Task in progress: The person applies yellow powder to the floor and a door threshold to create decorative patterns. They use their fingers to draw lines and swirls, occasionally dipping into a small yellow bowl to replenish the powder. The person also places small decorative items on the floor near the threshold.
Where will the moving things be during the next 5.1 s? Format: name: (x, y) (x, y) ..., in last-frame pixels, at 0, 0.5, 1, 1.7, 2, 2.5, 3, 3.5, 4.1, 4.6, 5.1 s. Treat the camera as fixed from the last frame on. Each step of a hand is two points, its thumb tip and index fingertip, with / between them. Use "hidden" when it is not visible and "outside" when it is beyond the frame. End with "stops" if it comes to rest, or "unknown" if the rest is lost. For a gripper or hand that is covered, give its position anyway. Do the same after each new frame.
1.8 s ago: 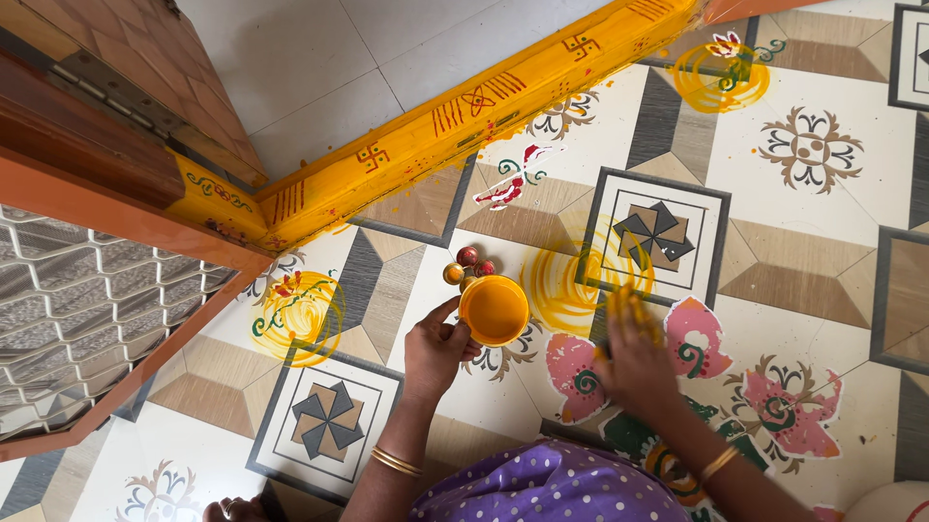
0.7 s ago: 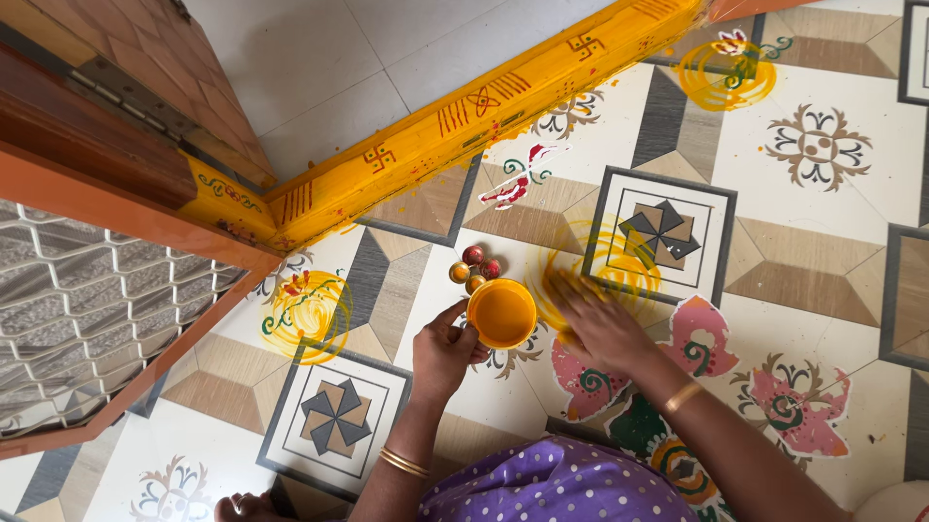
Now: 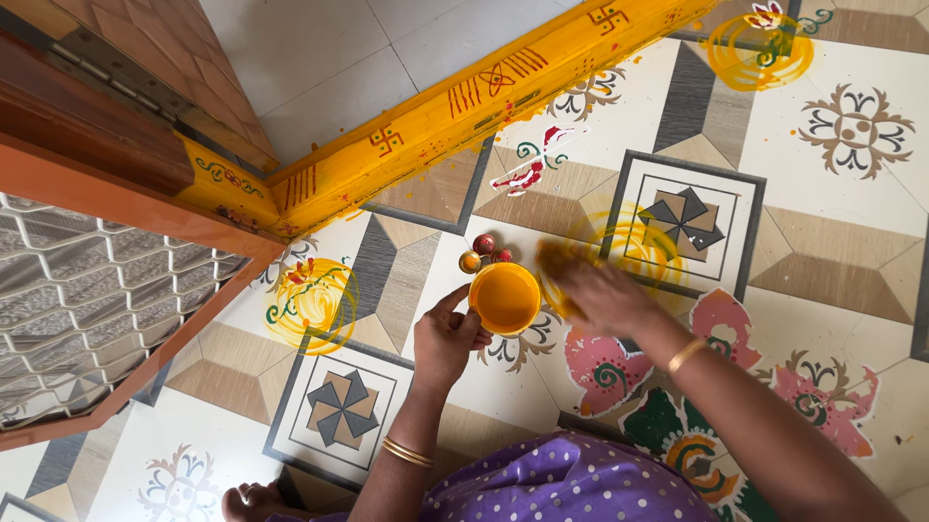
right hand: (570, 309)/(557, 271) (652, 296)/(658, 249) (565, 323)/(545, 277) (570, 299)/(546, 254) (618, 261)/(633, 211) (555, 318)/(552, 269) (632, 301)/(659, 251) (556, 263)/(557, 215) (565, 335)/(553, 299) (586, 291)/(579, 240) (633, 268)/(628, 222)

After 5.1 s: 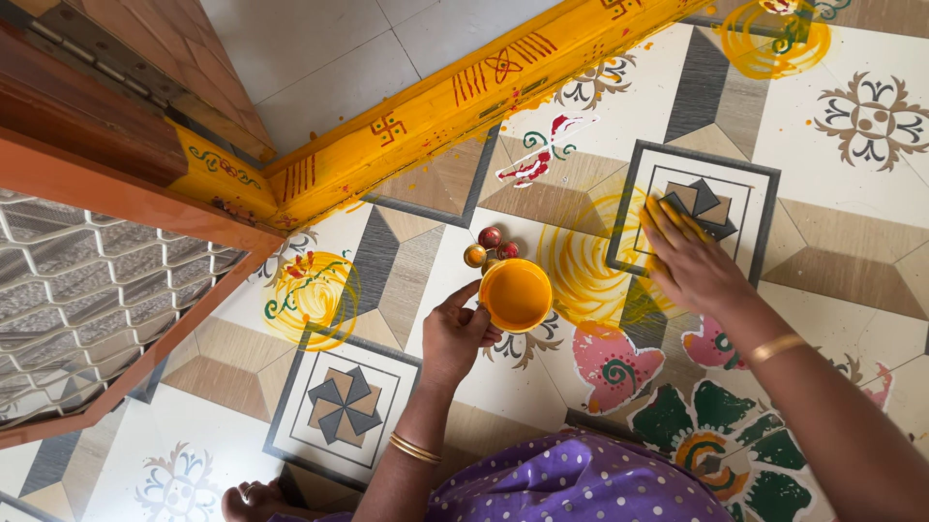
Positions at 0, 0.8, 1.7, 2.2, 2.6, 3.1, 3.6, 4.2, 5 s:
small yellow bowl: (517, 296) (515, 300) (520, 303) (528, 303) (659, 345) outside outside (874, 493) (879, 504)
left hand: (486, 306)/(482, 281) (486, 309)/(481, 284) (489, 310)/(485, 285) (498, 313)/(497, 288) (604, 340)/(606, 303) outside/(923, 493) (864, 477)/(858, 452) (815, 467)/(817, 436) (903, 500)/(884, 492)
right hand: (646, 262)/(642, 214) (667, 294)/(676, 241) (677, 353)/(665, 299) (590, 239)/(590, 194) (881, 356)/(815, 319) outside outside outside outside

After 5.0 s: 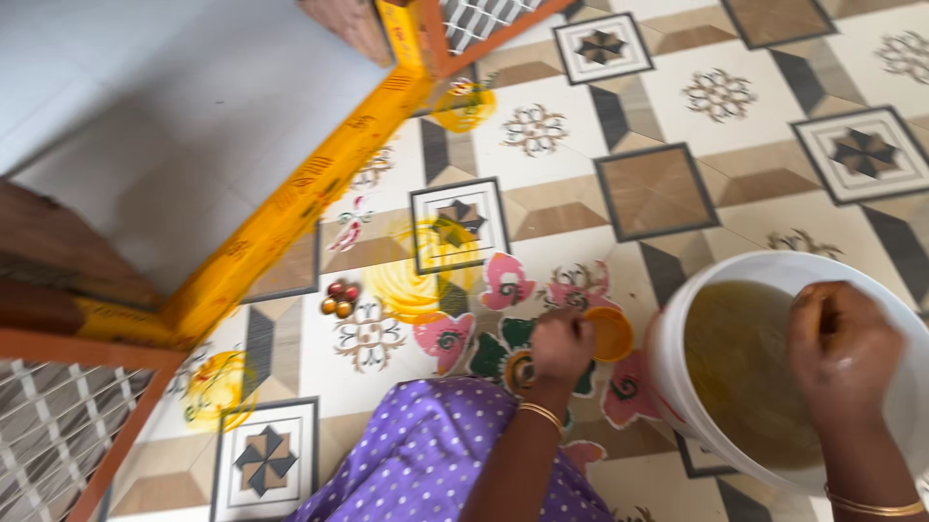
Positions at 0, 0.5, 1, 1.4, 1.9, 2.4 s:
left hand: (583, 318)/(580, 321) (585, 312)/(580, 313) (568, 317)/(569, 291) (585, 306)/(584, 301) (572, 313)/(575, 288) (483, 292)/(477, 275)
right hand: (788, 307)/(785, 305) (755, 315)/(756, 318) (738, 323)/(741, 317) (748, 314)/(760, 305) (740, 317)/(750, 306) (619, 266)/(624, 250)

